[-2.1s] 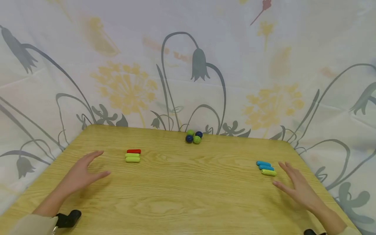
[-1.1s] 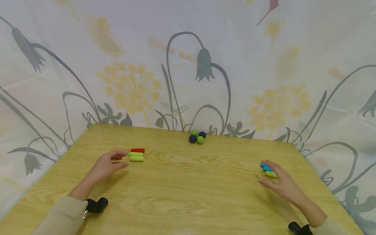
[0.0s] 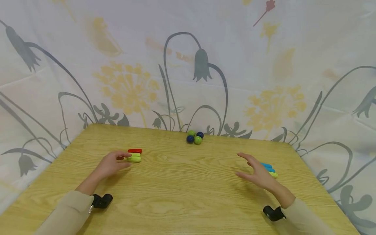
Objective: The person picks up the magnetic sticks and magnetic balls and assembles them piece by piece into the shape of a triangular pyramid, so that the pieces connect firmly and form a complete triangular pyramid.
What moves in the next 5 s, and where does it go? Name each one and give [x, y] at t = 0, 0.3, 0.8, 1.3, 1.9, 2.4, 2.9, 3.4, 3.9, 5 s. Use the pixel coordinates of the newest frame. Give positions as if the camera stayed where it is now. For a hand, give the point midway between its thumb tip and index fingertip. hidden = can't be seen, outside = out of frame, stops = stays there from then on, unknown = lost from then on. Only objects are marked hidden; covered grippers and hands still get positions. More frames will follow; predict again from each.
yellow-green magnetic stick: [134, 159] [134, 159] [135, 160] [137, 165] [153, 171] [168, 178] [179, 181] [185, 181] [185, 176] [193, 178]
green magnetic ball: [198, 140] [198, 140] [198, 140] [198, 140] [198, 140] [198, 140] [198, 140] [200, 149] [203, 159] [203, 175]
left hand: [134, 160] [135, 160] [136, 162] [138, 166] [154, 171] [168, 177] [179, 181] [185, 180] [186, 176] [193, 179]
right hand: [238, 162] [234, 160] [223, 156] [216, 153] [209, 147] [204, 144] [201, 142] [201, 149] [203, 159] [203, 176]

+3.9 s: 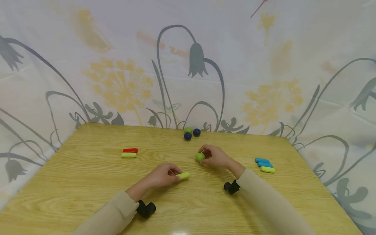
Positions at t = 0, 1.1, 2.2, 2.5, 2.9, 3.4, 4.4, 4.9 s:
yellow-green magnetic stick: [183, 176] [190, 177] stops
green magnetic ball: [200, 157] [201, 174] stops
yellow-green magnetic stick: [267, 170] [267, 170] [267, 170] [267, 170] [267, 170] [267, 170] [262, 175] [242, 177]
left hand: [183, 175] [190, 177] stops
right hand: [200, 157] [200, 175] [231, 171] [243, 172] [256, 171] [267, 170] [264, 175] [244, 176]

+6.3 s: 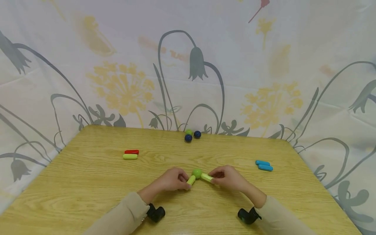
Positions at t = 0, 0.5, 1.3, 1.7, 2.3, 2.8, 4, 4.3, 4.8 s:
yellow-green magnetic stick: [192, 180] [195, 194] [193, 197] stops
green magnetic ball: [197, 174] [193, 180] [186, 184] [186, 183] [186, 184] [186, 184] stops
yellow-green magnetic stick: [207, 178] [204, 180] [196, 179] stops
dark blue magnetic ball: [197, 134] [197, 134] [197, 134] [197, 134] [197, 134] [198, 136] [206, 171] [205, 175] [205, 175]
right hand: [211, 177] [208, 177] [207, 165] [205, 155] [202, 139] [201, 137] [207, 171] [206, 176] [210, 169]

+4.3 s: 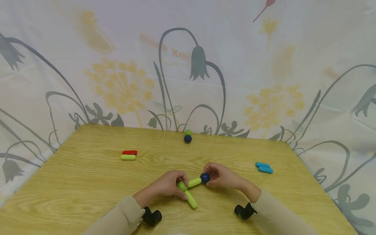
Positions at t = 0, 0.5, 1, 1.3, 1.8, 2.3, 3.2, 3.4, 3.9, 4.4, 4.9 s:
yellow-green magnetic stick: [191, 199] [191, 199] [192, 198] [193, 191] stops
yellow-green magnetic stick: [194, 182] [194, 182] [194, 181] [185, 175] stops
dark blue magnetic ball: [205, 178] [205, 178] [203, 175] [189, 167] stops
light blue magnetic stick: [266, 170] [266, 170] [266, 170] [266, 170] [266, 170] [266, 170] [266, 169] [267, 171] [263, 177] [243, 176] [227, 177]
right hand: [206, 178] [209, 170] [205, 161] [210, 162] [231, 167] [248, 168] [264, 168] [264, 169] [259, 176] [241, 175] [225, 175]

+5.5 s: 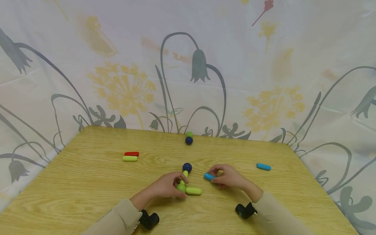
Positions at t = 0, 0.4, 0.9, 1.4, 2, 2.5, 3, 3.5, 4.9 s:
light blue magnetic stick: [211, 178] [203, 174] [199, 174] [199, 174] [199, 174] [199, 174] [199, 174] [199, 174] [194, 173]
dark blue magnetic ball: [189, 140] [189, 140] [189, 140] [189, 140] [189, 140] [188, 143] [194, 154] [204, 167] [202, 181]
right hand: [210, 176] [202, 173] [201, 171] [204, 163] [195, 150] [192, 143] [193, 153] [203, 167] [201, 182]

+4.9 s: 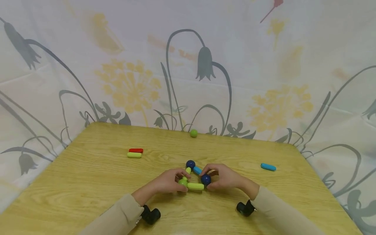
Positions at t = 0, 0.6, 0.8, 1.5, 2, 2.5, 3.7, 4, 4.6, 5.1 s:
dark blue magnetic ball: [206, 180] [207, 181] [207, 181] [205, 186] stops
light blue magnetic stick: [269, 167] [269, 167] [269, 167] [269, 167] [269, 167] [269, 167] [267, 170] [262, 172] [244, 172] [228, 170]
right hand: [205, 181] [206, 183] [207, 183] [206, 186] [213, 182] [246, 172] [264, 168] [259, 171] [242, 171] [228, 170]

